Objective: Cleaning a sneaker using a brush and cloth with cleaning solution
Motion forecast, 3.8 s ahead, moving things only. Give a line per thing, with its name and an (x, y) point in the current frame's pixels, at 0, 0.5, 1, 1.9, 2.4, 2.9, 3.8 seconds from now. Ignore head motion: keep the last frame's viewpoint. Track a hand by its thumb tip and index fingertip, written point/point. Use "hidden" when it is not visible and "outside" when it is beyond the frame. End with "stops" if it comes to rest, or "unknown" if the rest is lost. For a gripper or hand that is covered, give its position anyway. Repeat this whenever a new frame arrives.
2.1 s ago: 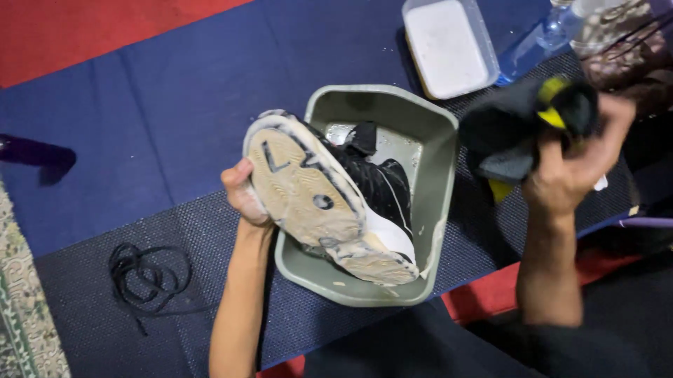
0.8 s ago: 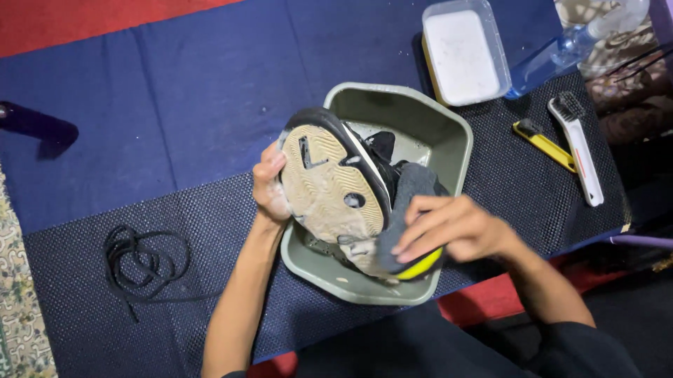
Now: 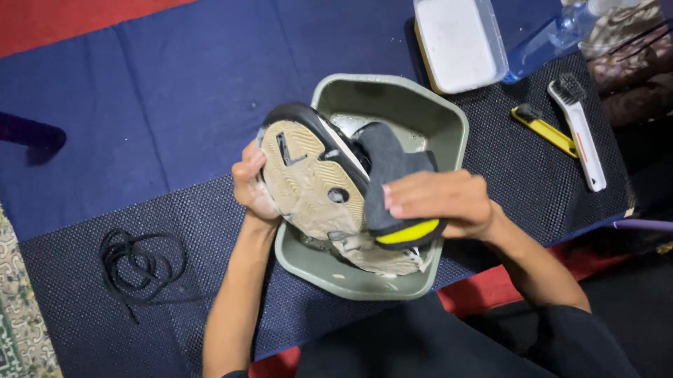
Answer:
black and white high-top sneaker: (334, 194) (340, 185) (332, 175) (339, 157) (338, 158) (323, 185) (323, 192)
grey and yellow microfiber cloth: (400, 189) (445, 200) (451, 209) (482, 203) (494, 181) (447, 192) (436, 176)
left hand: (263, 158)/(279, 160) (249, 157)/(259, 153) (234, 145)/(246, 115) (233, 133)/(243, 102) (227, 171)/(234, 120) (270, 217)/(235, 190) (327, 238)/(260, 201)
right hand: (439, 234)/(394, 216) (471, 209)/(443, 208) (466, 237)/(448, 230) (484, 222)/(516, 209) (511, 199)/(506, 166) (446, 204)/(480, 168) (445, 194)/(465, 161)

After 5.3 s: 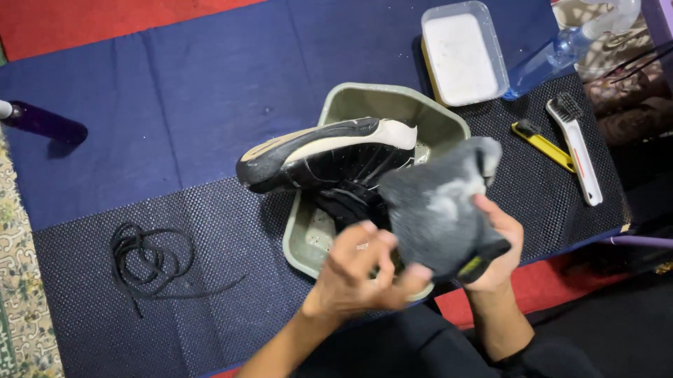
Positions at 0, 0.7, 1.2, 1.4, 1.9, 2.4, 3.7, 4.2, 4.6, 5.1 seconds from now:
black and white high-top sneaker: (331, 163) (331, 163) (331, 163) (331, 163) (331, 163) (331, 163) (346, 176) (322, 157) (348, 163) (360, 154)
grey and yellow microfiber cloth: (442, 210) (485, 228) (473, 183) (457, 183) (479, 200) (424, 236) (266, 159) (381, 135) (373, 124) (514, 144)
left hand: (419, 273)/(415, 267) (472, 201)/(495, 175) (471, 208)/(408, 132) (382, 280)/(429, 202) (451, 274)/(402, 198) (378, 256)/(401, 261) (319, 155)/(298, 113) (462, 162)/(432, 99) (371, 151)/(340, 100) (367, 175)/(381, 124)
right hand: (478, 198)/(450, 191) (480, 237)/(436, 185) (465, 211)/(476, 176) (485, 168)/(574, 97) (507, 223)/(493, 204) (467, 251)/(436, 235) (358, 201)/(413, 126) (420, 180)/(482, 96) (346, 204)/(372, 123) (533, 143)/(557, 113)

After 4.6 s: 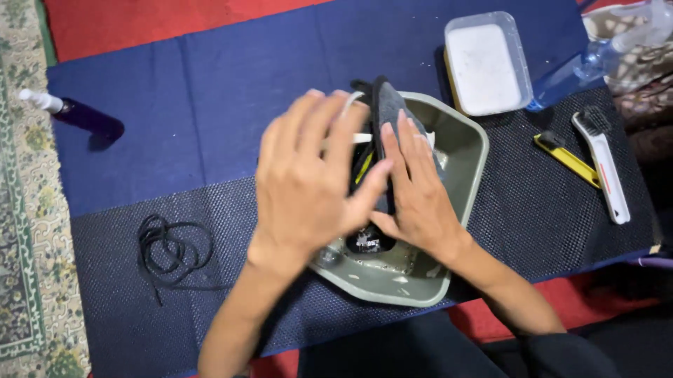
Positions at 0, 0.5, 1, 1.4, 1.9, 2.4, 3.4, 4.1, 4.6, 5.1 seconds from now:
black and white high-top sneaker: (363, 168) (374, 160) (339, 166) (334, 166) (354, 169) (393, 165) (358, 199) (371, 200) (379, 200) (377, 203)
grey and yellow microfiber cloth: (389, 131) (533, 157) (418, 141) (420, 137) (536, 139) (618, 137) (370, 136) (511, 117) (475, 220) (432, 196)
left hand: (385, 158)/(357, 108) (381, 181)/(397, 132) (388, 197)/(394, 106) (386, 199)/(397, 109) (438, 199)/(439, 172) (437, 264)/(442, 250) (424, 293)/(425, 288) (420, 297)/(424, 289) (424, 307)/(430, 298) (421, 303)/(426, 293)
right hand: (359, 208)/(388, 131) (553, 156)/(579, 127) (445, 191)/(415, 132) (433, 202)/(419, 133) (569, 145)/(575, 125) (618, 159)/(649, 156) (443, 188)/(403, 144) (535, 126)/(559, 92) (518, 255)/(464, 218) (492, 249)/(415, 205)

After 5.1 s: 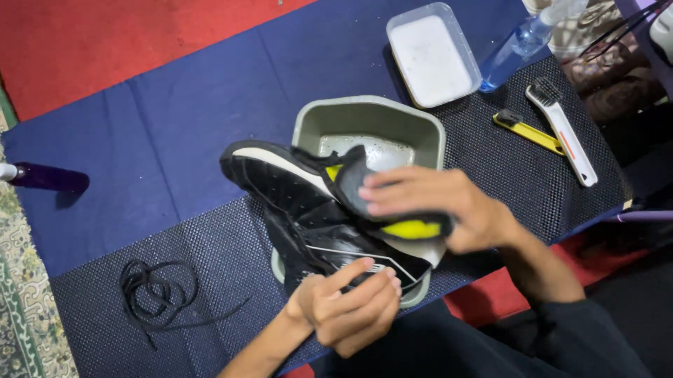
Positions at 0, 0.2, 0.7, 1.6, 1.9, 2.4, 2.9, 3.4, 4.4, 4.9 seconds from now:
black and white high-top sneaker: (321, 220) (326, 216) (339, 226) (329, 210) (349, 209) (354, 201) (409, 198) (374, 171) (359, 180) (370, 165)
grey and yellow microfiber cloth: (384, 200) (416, 231) (501, 169) (412, 210) (535, 238) (458, 231) (546, 168) (474, 128) (475, 152) (538, 212)
left hand: (387, 308)/(395, 295) (394, 310)/(400, 301) (389, 314)/(400, 309) (400, 297)/(412, 288) (423, 291)/(426, 282) (441, 282)/(434, 280) (427, 229)/(435, 210) (365, 119)/(416, 106) (405, 125)/(424, 116) (404, 109)/(418, 111)
right hand: (444, 243)/(374, 210) (448, 293)/(410, 247) (494, 192)/(519, 150) (477, 258)/(399, 227) (609, 213)/(548, 218) (464, 264)/(440, 249) (575, 145)/(542, 118) (476, 142)/(478, 115) (471, 181)/(482, 161) (558, 210)/(589, 187)

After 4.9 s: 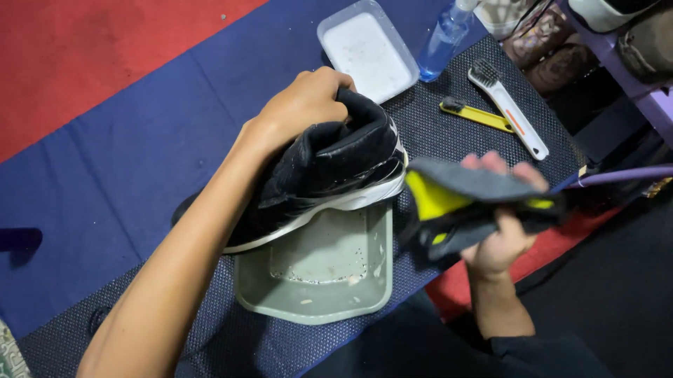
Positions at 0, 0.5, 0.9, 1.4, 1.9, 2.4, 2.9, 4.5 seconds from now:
black and white high-top sneaker: (310, 178) (302, 181) (300, 182) (306, 191) (310, 189) (323, 195) (331, 194) (327, 185)
grey and yellow microfiber cloth: (478, 202) (346, 234) (435, 114) (365, 138) (377, 231) (378, 230) (372, 265) (357, 222)
left hand: (332, 117)/(349, 116) (317, 110)/(332, 104) (288, 123)/(292, 125) (303, 137)/(306, 126) (311, 149)/(310, 115) (315, 142)/(319, 133) (321, 133)/(325, 122) (308, 139)/(308, 122)
right hand: (496, 197)/(521, 170) (341, 284)/(319, 259) (448, 96)/(461, 75) (365, 171)/(348, 153) (397, 250)/(378, 232) (403, 252)/(395, 230) (377, 293)/(366, 280) (377, 256)/(364, 212)

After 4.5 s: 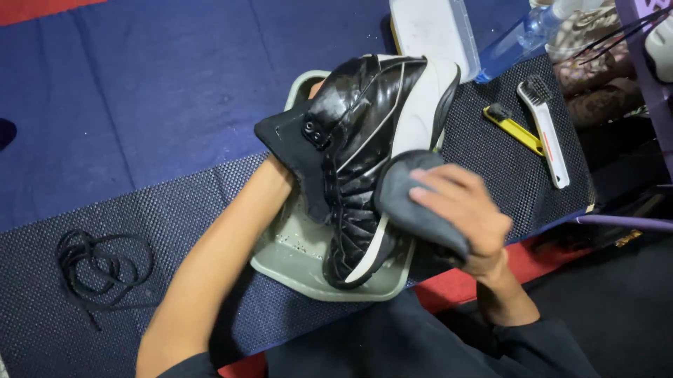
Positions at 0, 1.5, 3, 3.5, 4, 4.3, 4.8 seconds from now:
black and white high-top sneaker: (368, 158) (343, 166) (333, 123) (338, 143) (347, 121) (362, 123) (372, 137)
grey and yellow microfiber cloth: (419, 202) (498, 165) (395, 197) (409, 192) (452, 229) (485, 258) (428, 258)
left hand: (362, 103)/(369, 84) (334, 82)/(333, 55) (300, 18)/(287, 20) (331, 72)/(370, 53) outside/(289, 4) outside outside
right hand: (438, 241)/(425, 194) (485, 173)/(490, 138) (401, 227)/(386, 183) (407, 213)/(405, 175) (445, 187)/(446, 198) (475, 252)/(476, 234) (421, 226)/(432, 192)

